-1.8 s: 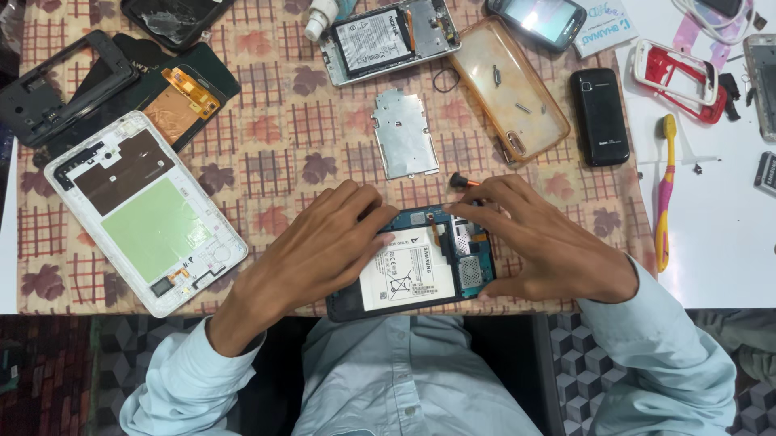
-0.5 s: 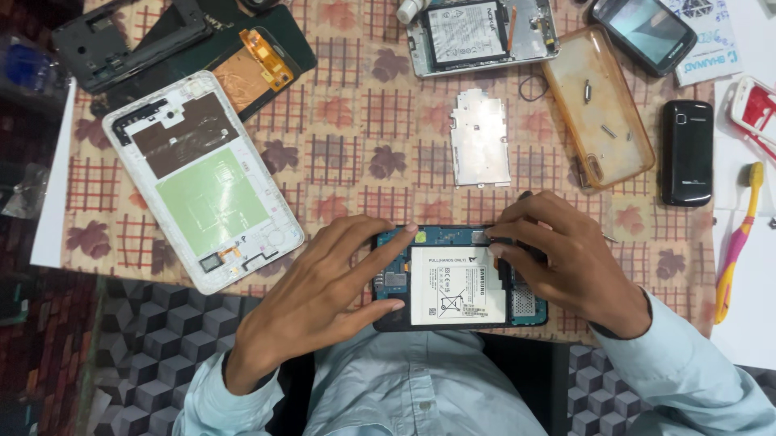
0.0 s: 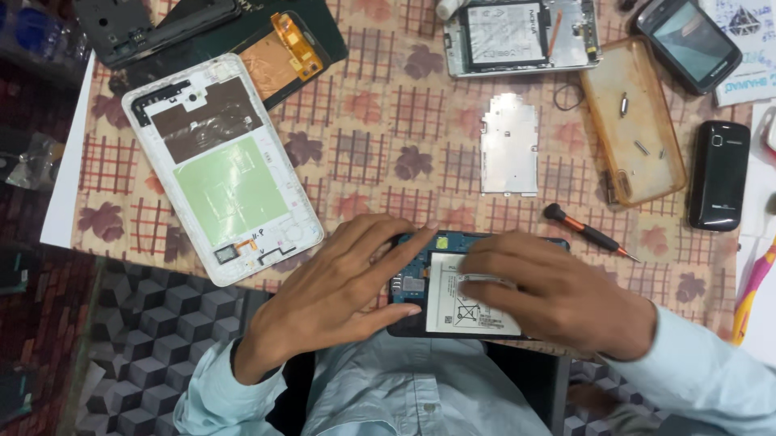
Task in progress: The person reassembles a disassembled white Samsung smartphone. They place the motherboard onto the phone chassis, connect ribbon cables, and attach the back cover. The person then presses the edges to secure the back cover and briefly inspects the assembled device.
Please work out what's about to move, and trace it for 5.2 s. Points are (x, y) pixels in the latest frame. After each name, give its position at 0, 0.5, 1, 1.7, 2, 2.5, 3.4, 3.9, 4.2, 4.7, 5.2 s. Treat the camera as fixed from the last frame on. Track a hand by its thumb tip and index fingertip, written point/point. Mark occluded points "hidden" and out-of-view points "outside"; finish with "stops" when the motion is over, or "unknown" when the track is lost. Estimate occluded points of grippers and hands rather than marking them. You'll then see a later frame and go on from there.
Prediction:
blue U-shaped motherboard: (467, 242) (467, 260) (468, 259) (484, 246) (491, 246) (465, 209) (404, 134) (410, 126) stops
black Samsung chassis with white battery: (477, 288) (466, 294) (471, 296) (476, 293) (488, 292) (493, 293) (493, 293) (502, 288) (503, 286) (495, 282) (493, 281)
left hand: (406, 317)/(429, 227) (406, 315)/(411, 212) (408, 316)/(409, 204) (413, 306)/(434, 219) (423, 303)/(447, 222) (381, 242)/(389, 206) (379, 216)/(375, 176) (464, 326)/(463, 256) (463, 339)/(463, 245) (472, 334)/(483, 282) (446, 307)/(480, 271)
right hand: (492, 300)/(467, 283) (449, 293)/(420, 274) (440, 289)/(426, 276) (518, 294)/(510, 247) (546, 286)/(545, 242) (560, 228)/(556, 213) (502, 193)/(503, 167) (530, 320)/(534, 267) (526, 333)/(529, 259) stops

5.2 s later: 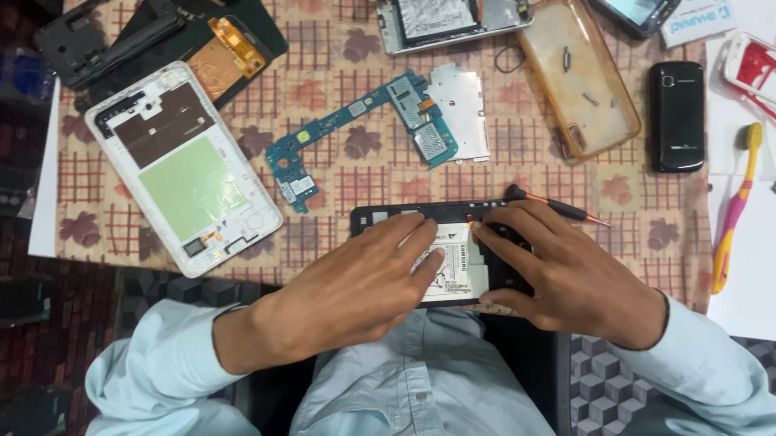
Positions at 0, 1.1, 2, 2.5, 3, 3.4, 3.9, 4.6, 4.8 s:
yellow and pink toothbrush: (737, 208) (737, 208) (737, 208) outside (598, 275) (612, 335) (601, 328) (606, 300) (581, 281)
black Samsung chassis with white battery: (439, 254) (441, 251) (457, 250) (454, 250) stops
left hand: (398, 286)/(428, 246) (413, 267)/(449, 229) (416, 313)/(437, 244) (424, 314)/(437, 247) (423, 313)/(424, 242) (424, 309)/(427, 239) stops
right hand: (488, 307)/(479, 232) (488, 300)/(476, 226) (641, 209)/(667, 178) outside (577, 281)/(561, 236) (593, 343)/(570, 296) (587, 342)/(571, 285) (591, 311)/(576, 262) (570, 293)/(556, 244)

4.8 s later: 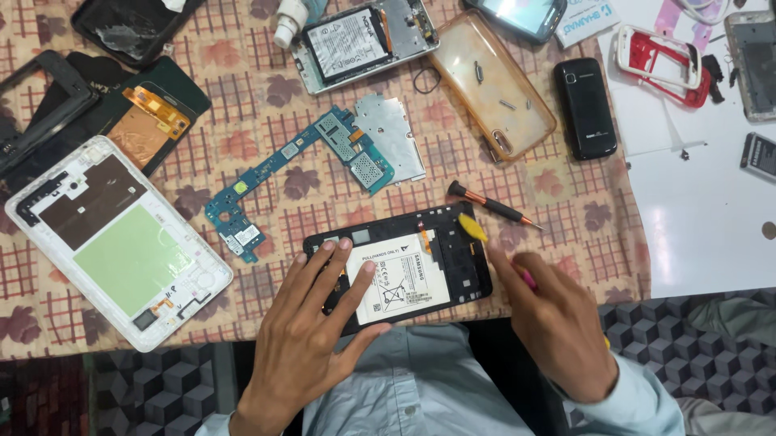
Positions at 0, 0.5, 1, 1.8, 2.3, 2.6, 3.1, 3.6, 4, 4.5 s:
yellow and pink toothbrush: (525, 276) (546, 308) (504, 229) (496, 217) (524, 217) (526, 211) (504, 209) (418, 216) (404, 217) (319, 211)
black Samsung chassis with white battery: (398, 266) (400, 269) (402, 271) (401, 267) (397, 268) (399, 265) (396, 265) (397, 269) (390, 270) (382, 272)
left hand: (386, 331)/(373, 263) (385, 333)/(375, 266) (380, 331)/(367, 270) (381, 328)/(351, 277) (390, 330)/(355, 269) (443, 291)/(408, 223) (430, 284)/(432, 247) (437, 292)/(415, 262) (387, 323)/(370, 293) (363, 324)/(363, 309)
right hand: (520, 289)/(496, 246) (538, 322)/(512, 281) (497, 225)/(460, 209) (515, 225)/(462, 199) (523, 217)/(486, 203) (521, 213)/(488, 189) (502, 228)/(472, 206) (432, 217)/(399, 211) (421, 216)/(384, 216) (359, 218)/(324, 221)

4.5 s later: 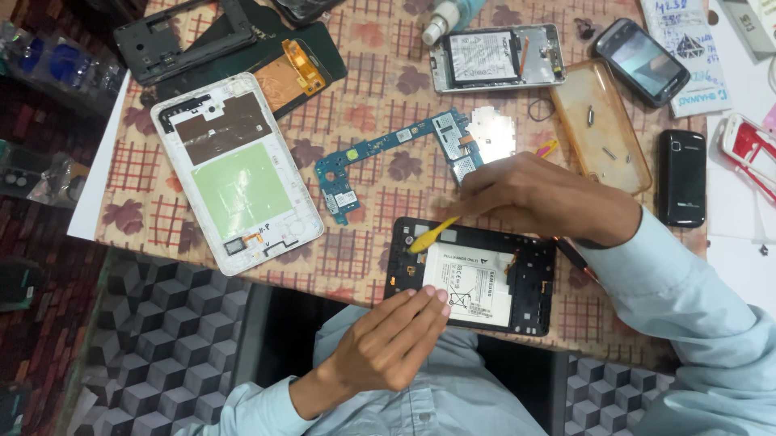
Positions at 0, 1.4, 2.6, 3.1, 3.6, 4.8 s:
yellow and pink toothbrush: (483, 197) (495, 327) hidden hidden hidden (641, 268)
black Samsung chassis with white battery: (470, 277) (476, 272) (480, 277) (486, 280) (487, 283) (480, 276)
left hand: (438, 321)/(444, 306) (407, 314)/(400, 271) (406, 323)/(400, 284) (410, 321)/(405, 286) (408, 328)/(402, 295) (402, 319)/(389, 315)
right hand: (468, 221)/(435, 214) (484, 354)/(453, 308) unknown

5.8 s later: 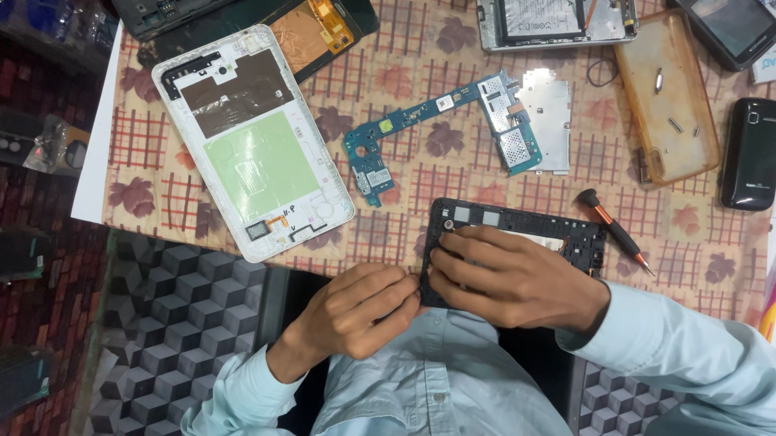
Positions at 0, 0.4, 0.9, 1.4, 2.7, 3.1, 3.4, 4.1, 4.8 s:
left hand: (420, 302)/(411, 295) (419, 303)/(408, 297) (419, 304)/(408, 296) (422, 303)/(417, 288) (426, 306)/(397, 306) (422, 306)/(396, 305) (420, 304)/(400, 302) (426, 302)/(430, 279) (422, 296)/(431, 282)
right hand: (455, 289)/(435, 269) (455, 292)/(432, 269) (449, 293)/(432, 270) (453, 300)/(439, 272) (449, 313)/(450, 304) (440, 310)/(454, 307) (444, 314)/(451, 314) (476, 301)/(466, 272) (466, 295)/(446, 258)

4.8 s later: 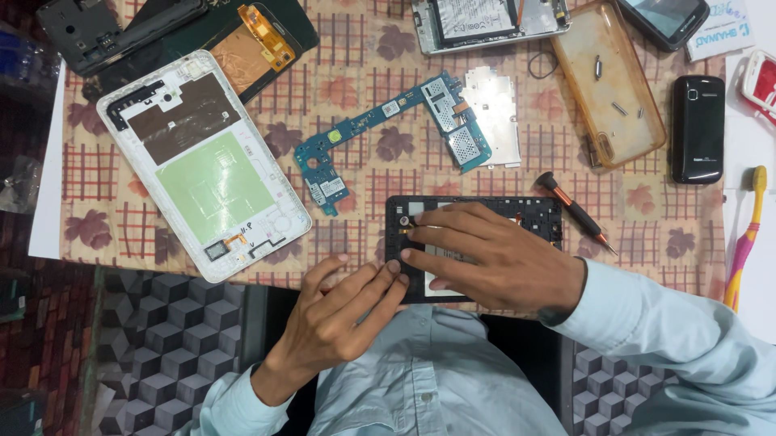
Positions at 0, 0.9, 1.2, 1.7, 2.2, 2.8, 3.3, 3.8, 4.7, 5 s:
blue U-shaped motherboard: (387, 110) (387, 110) (387, 110) (387, 110) (387, 110) (387, 110) (387, 110) (385, 100) (460, 197) (364, 359)
black and orange screwdriver: (577, 213) (577, 213) (577, 213) (577, 213) (577, 213) (608, 186) (596, 206) (597, 205) (611, 220) (611, 220)
left hand: (393, 296)/(400, 281) (397, 304)/(399, 278) (402, 306)/(387, 274) (399, 293)/(394, 269) (403, 302)/(392, 268) (406, 307)/(399, 262) (328, 246)/(308, 216) (350, 199)/(333, 135) (369, 281)/(378, 262) (374, 370)/(382, 386)
right hand: (433, 290)/(407, 256) (449, 264)/(412, 246) (444, 264)/(413, 245) (452, 279)/(434, 252) (590, 257)/(603, 225) (626, 210)/(632, 186) (616, 216)/(627, 196) (600, 219)/(601, 192) (597, 228)/(623, 201) (554, 352)/(590, 329)

